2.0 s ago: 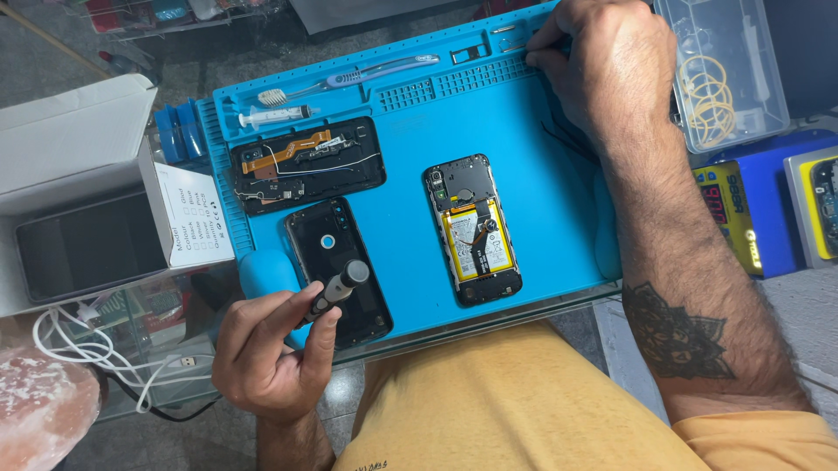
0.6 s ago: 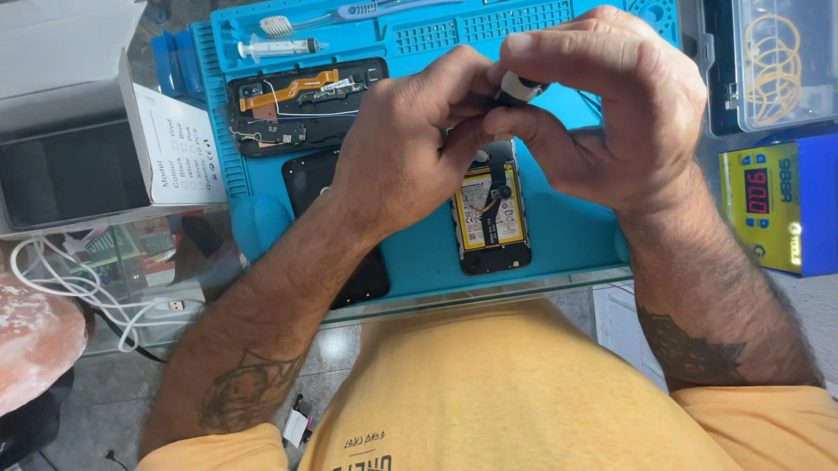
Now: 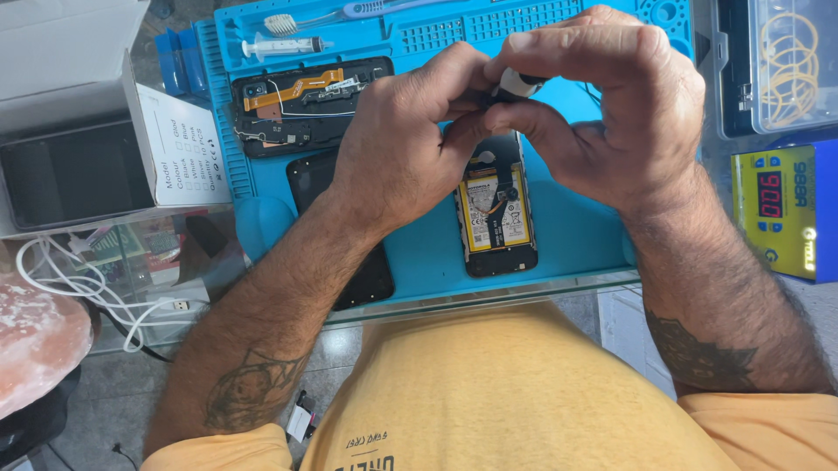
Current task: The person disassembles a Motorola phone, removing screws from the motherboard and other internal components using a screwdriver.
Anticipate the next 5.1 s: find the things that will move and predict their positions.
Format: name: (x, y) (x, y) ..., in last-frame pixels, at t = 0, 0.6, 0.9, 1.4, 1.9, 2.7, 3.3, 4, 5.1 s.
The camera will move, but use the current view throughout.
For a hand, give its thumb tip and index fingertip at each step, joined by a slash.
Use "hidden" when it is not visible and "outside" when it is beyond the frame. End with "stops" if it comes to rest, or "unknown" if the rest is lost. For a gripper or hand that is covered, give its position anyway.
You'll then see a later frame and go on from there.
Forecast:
black and white precision screwdriver: (512, 86) (504, 80) (504, 77) (499, 67) (506, 68) (501, 84) (513, 72) (508, 84) (511, 74)
left hand: (512, 113)/(501, 87) (514, 111)/(470, 97) (516, 109)/(477, 96) (505, 100)/(462, 90) (509, 103)/(484, 88) (515, 111)/(500, 65) (517, 105)/(496, 88) stops
right hand: (484, 115)/(539, 46) (476, 116)/(515, 35) (472, 108)/(512, 36) (463, 103)/(505, 20) (462, 125)/(517, 22) (515, 93)/(488, 32) (506, 97)/(505, 38) (484, 115)/(493, 34) (500, 100)/(492, 20)

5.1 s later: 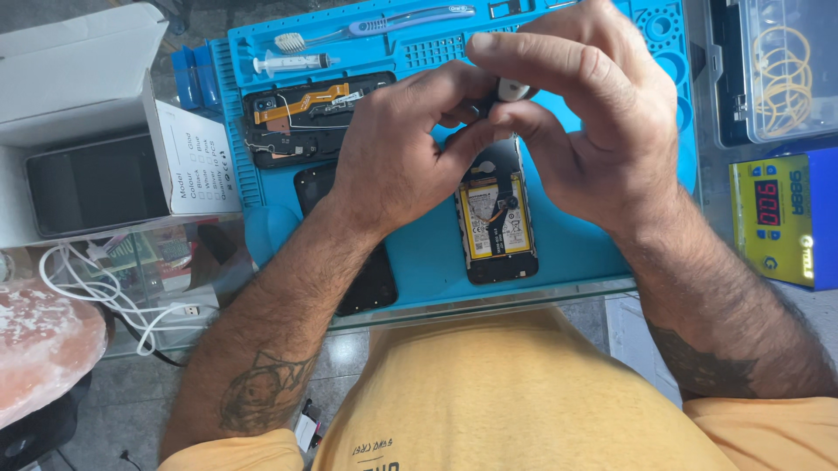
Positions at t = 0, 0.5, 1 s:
black and white precision screwdriver: (508, 90) (500, 92) (446, 50)
left hand: (513, 121)/(498, 101) (509, 124)/(488, 92) (478, 83)/(465, 59)
right hand: (496, 115)/(488, 41) (483, 101)/(490, 40) (504, 81)/(506, 56)

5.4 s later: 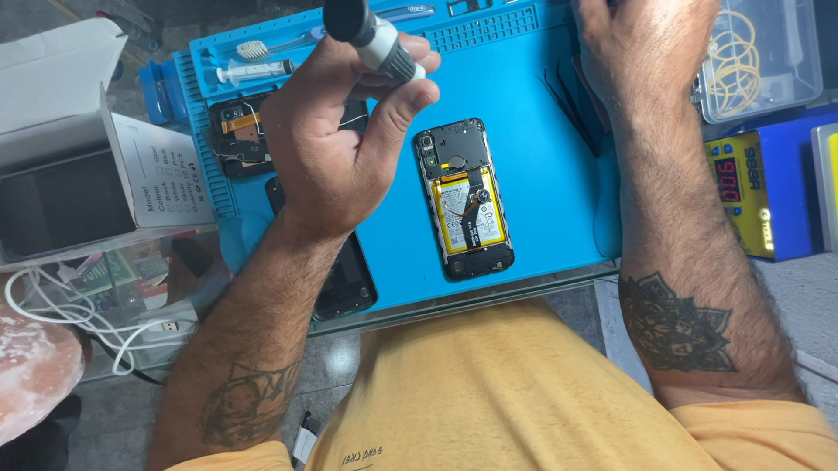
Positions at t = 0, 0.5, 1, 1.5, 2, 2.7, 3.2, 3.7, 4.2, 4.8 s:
black and white precision screwdriver: (389, 55) (390, 57) (389, 56) (400, 31) (401, 39) (404, 37) (411, 38) stops

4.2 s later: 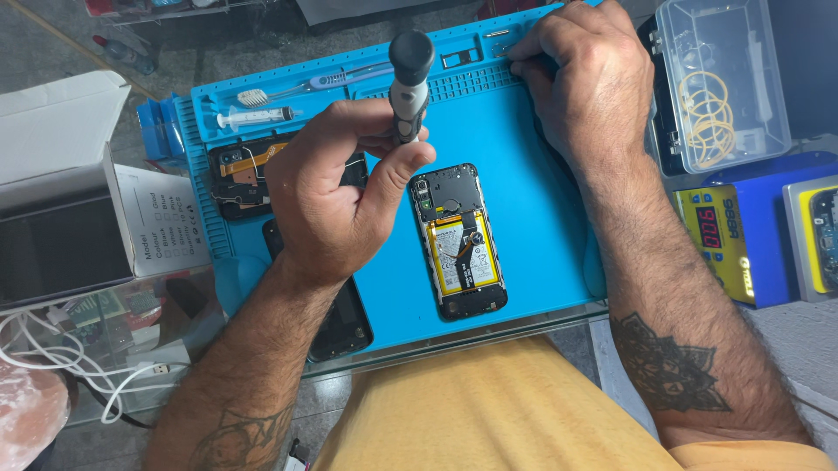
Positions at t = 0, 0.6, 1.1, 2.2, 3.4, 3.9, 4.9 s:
black and white precision screwdriver: (410, 103) (410, 105) (411, 106) (461, 142) (445, 138) (442, 138) (425, 136)
left hand: (428, 147)/(409, 118) (428, 149)/(409, 120) (430, 150)/(411, 122) (469, 180)/(432, 159) (460, 171)/(409, 157) (460, 170)/(414, 157) (431, 168)/(430, 151)
right hand: (524, 65)/(522, 57) (522, 63)/(522, 52) (524, 61)/(519, 52) (432, 182)/(481, 97) (426, 171)/(458, 95) (426, 173)/(457, 96) (387, 153)/(424, 114)

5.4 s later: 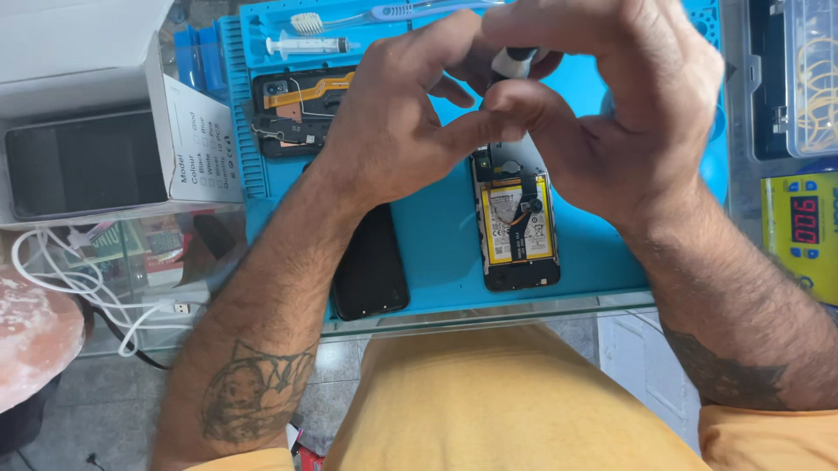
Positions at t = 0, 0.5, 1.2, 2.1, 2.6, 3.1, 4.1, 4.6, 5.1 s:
black and white precision screwdriver: (509, 64) (507, 64) (511, 51) (518, 59) (523, 42) outside outside outside outside
left hand: (535, 113)/(517, 55) (527, 117)/(512, 61) (521, 114)/(519, 63) (525, 111)/(516, 73) (519, 101)/(496, 66) outside outside outside (454, 0)/outside
right hand: (494, 90)/(508, 32) (511, 68)/(493, 42) (522, 60)/(529, 23) (494, 96)/(488, 10) (516, 63)/outside (480, 61)/(498, 33) unknown

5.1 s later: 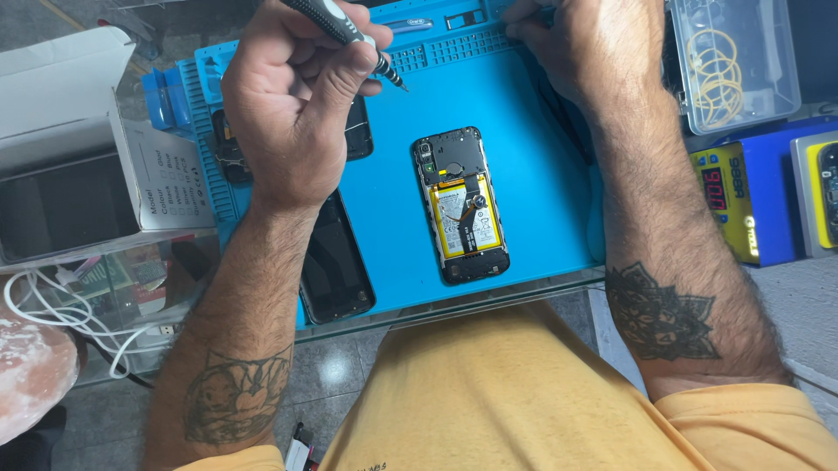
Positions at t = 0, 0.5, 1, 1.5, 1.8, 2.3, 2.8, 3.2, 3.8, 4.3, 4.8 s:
right hand: (515, 24)/(520, 22) (518, 18)/(515, 26) outside/(515, 4) (536, 352)/(498, 334) (592, 304)/(581, 288) (571, 299)/(556, 254) stops

